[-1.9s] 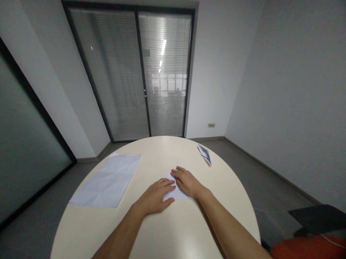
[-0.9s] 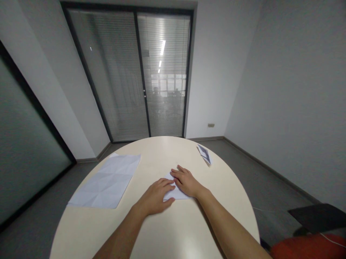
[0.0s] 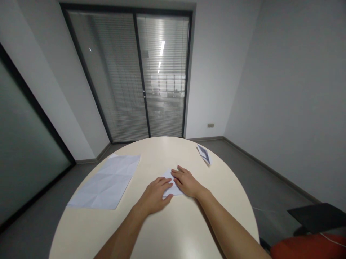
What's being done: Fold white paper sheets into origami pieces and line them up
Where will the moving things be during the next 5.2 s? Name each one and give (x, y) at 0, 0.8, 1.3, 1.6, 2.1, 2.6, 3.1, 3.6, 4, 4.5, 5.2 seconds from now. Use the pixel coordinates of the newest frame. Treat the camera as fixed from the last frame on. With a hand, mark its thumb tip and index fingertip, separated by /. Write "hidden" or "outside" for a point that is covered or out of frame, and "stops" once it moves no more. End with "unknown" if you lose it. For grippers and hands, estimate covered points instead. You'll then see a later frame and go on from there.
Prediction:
right hand: (175, 180)/(170, 175) (175, 179)/(170, 177) (175, 179)/(171, 176) (175, 179)/(170, 176) (178, 178)/(178, 181) (181, 172)/(185, 178) (176, 180)/(171, 177) (176, 180)/(170, 176) (176, 179)/(170, 176) (176, 179)/(170, 176) (175, 179)/(171, 179)

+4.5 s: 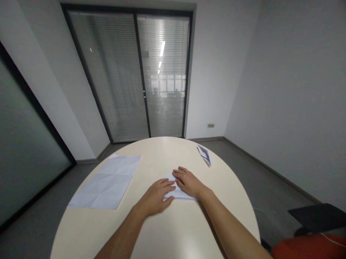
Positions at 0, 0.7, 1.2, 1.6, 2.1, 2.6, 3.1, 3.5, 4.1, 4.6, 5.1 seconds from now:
white paper folded into a triangular hat shape: (174, 189) (170, 180) (170, 180) (170, 180) (169, 182) (170, 183) (170, 182) (170, 182) (169, 180) stops
left hand: (172, 198)/(177, 188) (169, 190)/(170, 181) (169, 190)/(170, 180) (169, 189)/(168, 180) (164, 182)/(164, 181) (159, 184)/(163, 175) (157, 185)/(165, 178) (161, 186)/(168, 185) (169, 189)/(167, 178) (170, 190)/(165, 177) (173, 190)/(171, 179)
right hand: (176, 179)/(171, 176) (176, 179)/(172, 179) (178, 177)/(179, 182) (175, 189)/(173, 183) (177, 180)/(175, 181) (181, 178)/(174, 173) (186, 179)/(174, 176) (181, 178)/(172, 175) (174, 181)/(176, 170) stops

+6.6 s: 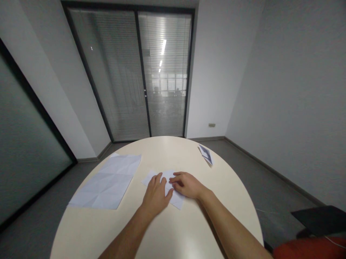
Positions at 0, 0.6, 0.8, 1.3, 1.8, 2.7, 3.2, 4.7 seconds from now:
white paper folded into a triangular hat shape: (168, 186) (169, 188) (168, 185) (166, 183) (170, 177) (169, 176) (170, 182) (171, 182)
left hand: (170, 188)/(167, 184) (173, 191)/(169, 186) (169, 192)/(168, 182) (173, 193)/(170, 185) (161, 188)/(168, 185) (157, 173)/(154, 169) (157, 182)/(156, 173) (170, 187)/(172, 180)
right hand: (176, 185)/(168, 184) (177, 181)/(173, 174) (181, 178)/(173, 174) (178, 179)/(175, 178) (177, 183)/(174, 174) (182, 169)/(180, 162) (183, 174)/(180, 167) (175, 181)/(169, 179)

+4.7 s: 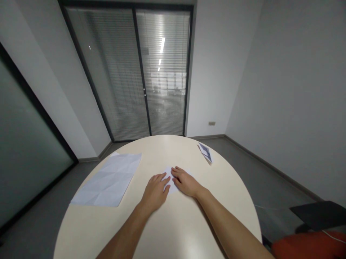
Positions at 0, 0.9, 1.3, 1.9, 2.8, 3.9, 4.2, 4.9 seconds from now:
white paper folded into a triangular hat shape: (170, 179) (170, 178) (169, 179) (169, 178) (170, 178) (168, 175) stops
left hand: (168, 185)/(171, 177) (166, 183)/(168, 178) (155, 179)/(157, 177) (152, 178)/(152, 177) (154, 181)/(154, 183) (164, 186)/(159, 182) (162, 186)/(160, 182) (161, 180)/(157, 182)
right hand: (174, 178)/(168, 176) (177, 176)/(172, 173) (182, 173)/(182, 171) (185, 173)/(186, 171) (185, 173)/(184, 176) (180, 173)/(178, 176) (179, 175)/(177, 176) (177, 179)/(175, 172)

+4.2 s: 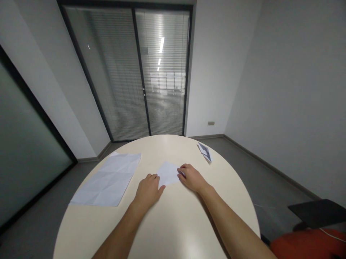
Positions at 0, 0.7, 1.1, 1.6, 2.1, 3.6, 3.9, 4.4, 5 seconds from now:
white paper folded into a triangular hat shape: (169, 174) (168, 172) (168, 171) (169, 171) (169, 172) (165, 176) (165, 179) (168, 181) (167, 181)
left hand: (163, 185)/(160, 181) (162, 179)/(158, 182) (161, 179)/(158, 178) (155, 176)/(156, 175) (153, 178)/(157, 173) (163, 179)/(158, 173) (162, 180)/(162, 173) (168, 187)/(169, 176) (169, 186)/(168, 176)
right hand: (179, 174)/(178, 175) (178, 178)/(176, 172) (181, 173)/(178, 168) (183, 171)/(181, 164) (184, 172)/(182, 163) (175, 180)/(173, 182) (173, 182)/(169, 181) (174, 181)/(170, 174) (177, 177)/(173, 176)

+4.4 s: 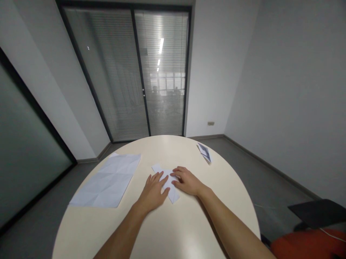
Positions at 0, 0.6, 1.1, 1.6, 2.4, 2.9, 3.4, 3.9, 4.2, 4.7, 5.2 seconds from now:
white paper folded into a triangular hat shape: (168, 182) (166, 182) (168, 181) (172, 182) (168, 173) stops
left hand: (168, 188)/(168, 177) (168, 187)/(167, 177) (171, 190)/(174, 181) (175, 197)/(178, 185) (160, 176)/(163, 178) (158, 174)/(159, 171) (154, 176)/(153, 171) (152, 178)/(152, 173) (151, 180)/(155, 171) (159, 182)/(165, 178) (156, 178)/(157, 180)
right hand: (173, 182)/(170, 175) (176, 178)/(173, 177) (171, 179)/(166, 174) (175, 174)/(173, 169) (178, 172)/(173, 170) (179, 170)/(178, 170) (182, 171)/(180, 166) (183, 170)/(182, 170) (184, 171)/(182, 164) (169, 181)/(165, 176) (182, 171)/(180, 173)

